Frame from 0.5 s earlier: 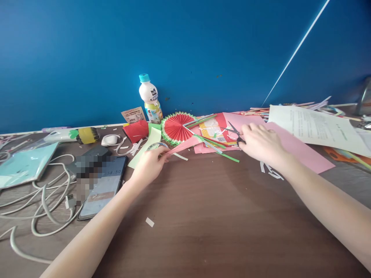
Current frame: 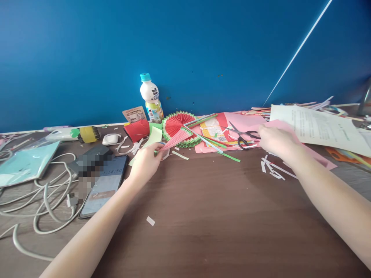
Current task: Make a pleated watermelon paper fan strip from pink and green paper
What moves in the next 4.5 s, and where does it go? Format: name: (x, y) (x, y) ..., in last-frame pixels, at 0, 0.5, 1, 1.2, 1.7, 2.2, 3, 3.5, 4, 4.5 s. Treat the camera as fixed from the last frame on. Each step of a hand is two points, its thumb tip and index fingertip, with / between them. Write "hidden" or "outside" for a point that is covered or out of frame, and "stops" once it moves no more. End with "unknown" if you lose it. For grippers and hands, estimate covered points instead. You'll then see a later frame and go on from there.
pleated pink paper strip with green edges: (174, 140) (172, 139) (164, 136) (162, 137) (162, 138) (163, 139) (165, 143) stops
pink paper sheet: (301, 148) (300, 142) (215, 145) (196, 184) (188, 210) (211, 209) (217, 208) (209, 206) (212, 214) (225, 210)
left hand: (163, 151)/(166, 149) (162, 150)/(164, 148) (154, 147)/(155, 145) (154, 148)/(153, 144) (155, 151)/(154, 146) (158, 151)/(153, 145) (180, 165)/(183, 161) (184, 170)/(190, 165) (186, 174)/(190, 167) (197, 191)/(199, 185)
right hand: (256, 137)/(259, 138) (267, 119)/(260, 117) (220, 168)/(209, 169) (200, 211)/(196, 212) (201, 195)/(191, 185) (205, 190)/(193, 185) (208, 193)/(190, 191) (205, 177)/(197, 178) (224, 151)/(226, 150) (233, 159)/(237, 160)

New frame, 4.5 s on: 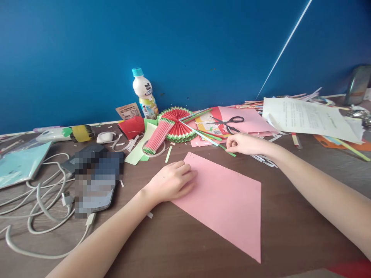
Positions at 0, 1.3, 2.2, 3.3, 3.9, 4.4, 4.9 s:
pink paper sheet: (221, 198) (213, 191) (211, 195) stops
black-handled scissors: (227, 123) (227, 123) (227, 123) (226, 123) (230, 124) (234, 115) (205, 154)
wide pale green paper strip: (139, 148) (139, 148) (147, 136) hidden (181, 157) (179, 158) (162, 139)
thin bright green paper strip: (228, 151) (205, 153) (211, 153) stops
left hand: (193, 182)/(195, 177) (190, 179)/(192, 166) (141, 153)/(140, 144) unknown
right hand: (228, 151)/(231, 152) (209, 151)/(208, 155) (220, 136)/(215, 137) (231, 129)/(224, 123) (234, 130)/(231, 123) (240, 123)/(232, 115) (202, 160)/(201, 160)

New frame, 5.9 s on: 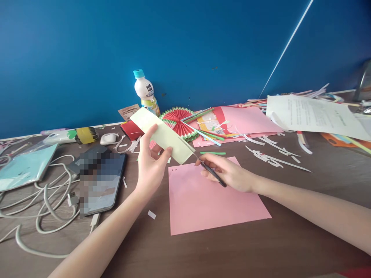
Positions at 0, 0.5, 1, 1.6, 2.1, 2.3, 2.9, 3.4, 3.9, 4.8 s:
wide pale green paper strip: (162, 135) (163, 136) (163, 136) (164, 138) (164, 138) (164, 137) (164, 136) (164, 136) (165, 137) (169, 138)
left hand: (172, 147)/(158, 126) (173, 148)/(159, 126) (172, 148)/(159, 127) (172, 148)/(159, 127) (172, 147)/(160, 128) (172, 148)/(160, 128) (174, 149)/(161, 128) (174, 149)/(161, 128) (174, 150)/(161, 129) (180, 152)/(166, 130)

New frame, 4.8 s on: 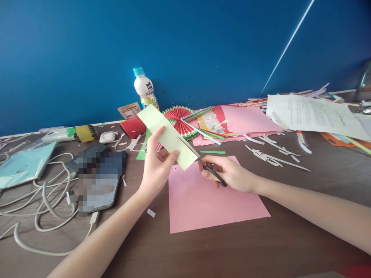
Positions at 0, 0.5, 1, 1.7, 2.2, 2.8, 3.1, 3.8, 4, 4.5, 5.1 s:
wide pale green paper strip: (169, 137) (174, 142) (174, 142) (179, 145) (180, 145) (183, 146) (184, 147) (184, 148) (185, 149) stops
left hand: (179, 150)/(166, 128) (184, 154)/(170, 131) (184, 154)/(171, 132) (188, 158)/(176, 135) (190, 159)/(178, 136) (194, 163)/(183, 139) (195, 164)/(184, 140) (189, 158)/(186, 141) (181, 153)/(184, 143) (183, 155)/(183, 147) (185, 155)/(182, 146)

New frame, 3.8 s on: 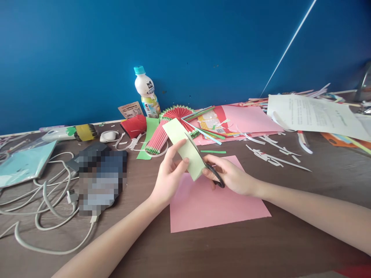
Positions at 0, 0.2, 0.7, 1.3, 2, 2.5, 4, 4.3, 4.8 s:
wide pale green paper strip: (185, 148) (186, 149) (185, 151) (185, 151) (188, 154) (192, 156) (196, 159) (199, 160) (199, 161)
left hand: (190, 158)/(187, 141) (181, 152)/(185, 142) (184, 155)/(184, 147) (186, 155)/(183, 146) (190, 159)/(185, 144) (194, 163)/(189, 147) (199, 169)/(197, 153) (201, 172)/(200, 155) (202, 173)/(200, 156)
right hand: (200, 173)/(204, 173) (200, 174)/(203, 175) (200, 176)/(202, 176) (199, 176)/(203, 176) (199, 174)/(203, 175) (200, 173)/(204, 173) (201, 169)/(209, 170) (202, 166)/(208, 169) (203, 166)/(208, 169)

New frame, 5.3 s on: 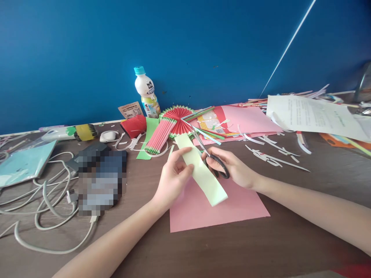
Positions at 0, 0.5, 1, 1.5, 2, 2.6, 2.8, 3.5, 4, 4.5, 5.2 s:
black-handled scissors: (208, 154) (212, 141) (209, 140) (225, 121) (223, 122) (220, 125) (220, 126) (213, 135) (212, 139) (215, 137) (241, 115)
wide pale green paper strip: (201, 171) (183, 160) (169, 135) (193, 124) (196, 132) stops
wide bright green paper strip: (148, 137) (148, 137) (148, 137) (148, 137) (149, 138) (150, 131) (145, 123) (182, 132) (198, 142) (190, 138) (223, 125)
thin pale green paper sliver: hidden (207, 158) (201, 152) (196, 144) (196, 144) (196, 144) (196, 144) hidden hidden hidden hidden
left hand: (194, 164)/(191, 150) (181, 158)/(178, 142) (165, 138)/(163, 118) (194, 130)/(183, 113) (152, 127)/(155, 123) (147, 137)/(147, 135) (141, 124)/(141, 124) (173, 128)/(172, 134) (186, 141)/(190, 140) (196, 147)/(191, 136) (194, 158)/(200, 156)
right hand: (204, 159)/(207, 164) (208, 153)/(206, 144) (216, 150)/(205, 147) (219, 133)/(221, 122) (217, 134)/(219, 125) (216, 135)/(216, 128) (216, 136)/(216, 127) (208, 151)/(209, 141) (207, 152)/(210, 142) (207, 150)/(210, 139) (220, 131)/(231, 122)

